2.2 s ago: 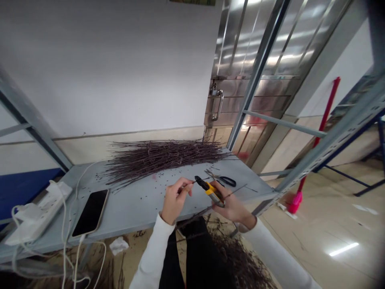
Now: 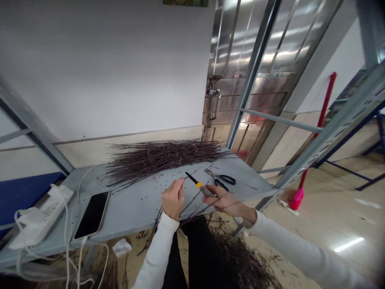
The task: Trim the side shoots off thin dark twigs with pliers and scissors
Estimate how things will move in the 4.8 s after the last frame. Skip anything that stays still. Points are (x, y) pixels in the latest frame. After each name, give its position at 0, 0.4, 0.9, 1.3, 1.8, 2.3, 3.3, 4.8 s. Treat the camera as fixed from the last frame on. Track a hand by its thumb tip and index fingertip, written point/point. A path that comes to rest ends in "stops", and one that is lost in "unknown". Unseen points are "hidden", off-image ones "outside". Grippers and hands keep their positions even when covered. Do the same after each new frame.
yellow-handled pliers: (199, 185) (202, 187) (200, 190) (203, 193) (212, 193) (206, 193) (199, 184) (205, 189)
thin dark branching twig: (178, 193) (178, 187) (177, 188) (178, 190) (175, 183) (180, 189) (179, 192) (179, 194)
left hand: (181, 185)/(187, 183) (187, 182)/(186, 185) (187, 183)/(185, 184) (188, 184)/(186, 187) (177, 183)/(178, 187) (183, 186)/(185, 188) (184, 187)/(184, 195) (191, 187)/(188, 194)
right hand: (201, 201)/(204, 198) (204, 199)/(204, 191) (203, 204)/(201, 196) (205, 207)/(201, 198) (213, 207)/(207, 192) (207, 209)/(201, 196) (206, 192)/(205, 185) (206, 205)/(199, 189)

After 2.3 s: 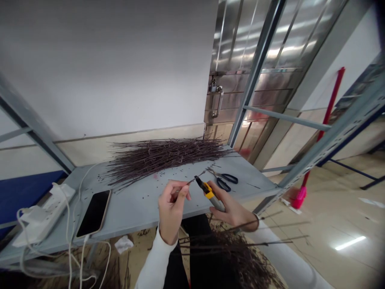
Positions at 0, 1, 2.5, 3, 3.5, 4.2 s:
yellow-handled pliers: (208, 192) (199, 186) (196, 200) (196, 191) (198, 205) (199, 203)
left hand: (185, 185)/(187, 188) (186, 186)/(186, 194) (194, 186)/(191, 194) (190, 185)/(188, 192) (185, 186)/(187, 191) (184, 186)/(185, 190)
right hand: (210, 208)/(203, 195) (209, 191)/(207, 184) (209, 204)/(201, 188) (210, 189)/(209, 181) (211, 215)/(208, 205) (212, 212)/(206, 198)

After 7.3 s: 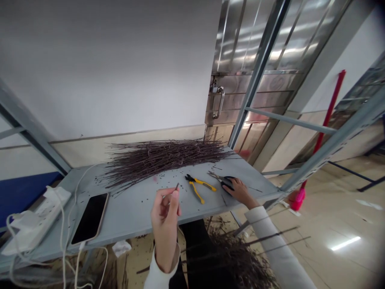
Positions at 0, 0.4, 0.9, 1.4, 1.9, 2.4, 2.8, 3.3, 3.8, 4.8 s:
black-handled scissors: (224, 181) (232, 186) hidden hidden hidden hidden hidden hidden hidden hidden
thin dark branching twig: (170, 196) (173, 199) (175, 195) (174, 197) (175, 196) (176, 193) (175, 196) (175, 197) (175, 198) (178, 200)
left hand: (177, 192)/(178, 195) (179, 195)/(181, 198) (180, 191)/(182, 195) (181, 191)/(182, 197) (180, 191)/(182, 197) (180, 190)/(181, 194) (181, 192)/(181, 197) (182, 194)/(181, 200) (182, 194)/(182, 200) (185, 196)/(186, 206)
right hand: (225, 185)/(228, 180) (234, 188)/(233, 183) (199, 191)/(209, 175) (188, 196)/(200, 180) (191, 189)/(209, 187) (191, 200)/(205, 191) (188, 201)/(202, 183) (189, 196)/(201, 184) (187, 201)/(201, 192) (190, 200)/(202, 195)

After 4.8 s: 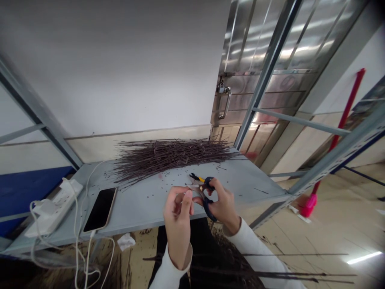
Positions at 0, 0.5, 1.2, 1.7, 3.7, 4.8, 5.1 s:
black-handled scissors: (205, 193) (207, 200) (214, 208) (220, 198) (256, 239) (200, 208) (197, 199)
thin dark branching twig: (183, 193) (185, 195) (189, 198) (187, 198) (180, 182) (172, 219) (170, 209)
left hand: (191, 189)/(191, 199) (191, 190)/(193, 199) (195, 194)/(198, 200) (194, 194)/(197, 199) (186, 178)/(184, 179) (161, 167)/(162, 165) (154, 162)/(155, 155)
right hand: (194, 195)/(207, 191) (195, 203)/(210, 199) (199, 212)/(208, 201) (206, 202)/(219, 198) (248, 247)/(241, 237) (188, 208)/(190, 212) (185, 196)/(189, 200)

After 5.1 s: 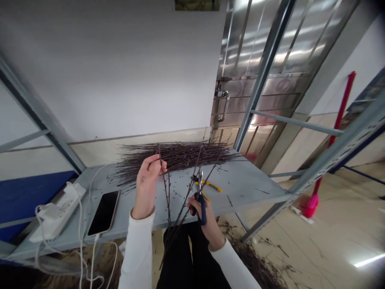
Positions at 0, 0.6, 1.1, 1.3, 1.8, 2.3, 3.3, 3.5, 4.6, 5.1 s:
black-handled scissors: (200, 199) (186, 183) (190, 182) (195, 187) (202, 206) (242, 198) (234, 194) (224, 190) (227, 197) (227, 199)
thin dark branching twig: (174, 209) (175, 185) (168, 185) (171, 189) (176, 201) (185, 198) (193, 207) (193, 207) (194, 208) (196, 204)
left hand: (159, 163)/(160, 157) (174, 200)/(170, 181) (173, 185)/(172, 181) (176, 188)/(175, 190) (179, 202)/(180, 204) (182, 207)/(183, 212) (190, 214)/(192, 221) (190, 212)/(191, 219) (191, 215)/(194, 219) (196, 210)/(198, 204)
right hand: (188, 197)/(192, 201) (175, 180)/(180, 188) (179, 179)/(183, 183) (185, 183)/(188, 187) (193, 205)/(194, 209) (238, 191)/(233, 200) (228, 187)/(225, 197) (219, 191)/(216, 193) (218, 204)/(224, 204) (218, 208)/(225, 207)

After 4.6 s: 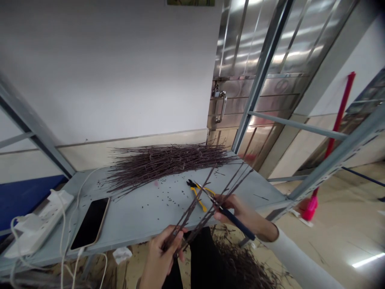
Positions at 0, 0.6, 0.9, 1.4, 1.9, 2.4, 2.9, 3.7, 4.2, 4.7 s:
black-handled scissors: (223, 210) (223, 211) (222, 211) (232, 211) (233, 205) (228, 206) (227, 210) (215, 202) (220, 203) (236, 198)
thin dark branching twig: (186, 221) (188, 217) (189, 213) (187, 210) (190, 209) (192, 209) (196, 213) (184, 209) (181, 207) (173, 208)
left hand: (182, 230)/(186, 233) (188, 224)/(191, 217) (194, 209)/(194, 202) (195, 206)/(199, 206) (199, 208)/(201, 210) (191, 208)/(196, 204) (191, 217)/(200, 207) (191, 207)/(193, 206) (185, 202)/(186, 201) (181, 205)/(180, 205)
right hand: (212, 219)/(219, 217) (212, 223)/(221, 220) (214, 223)/(217, 219) (230, 225)/(218, 219) (224, 214)/(228, 211) (217, 205)/(230, 209) (212, 210)/(224, 212) (203, 208)/(213, 203) (212, 214)/(219, 206) (238, 201)/(240, 199)

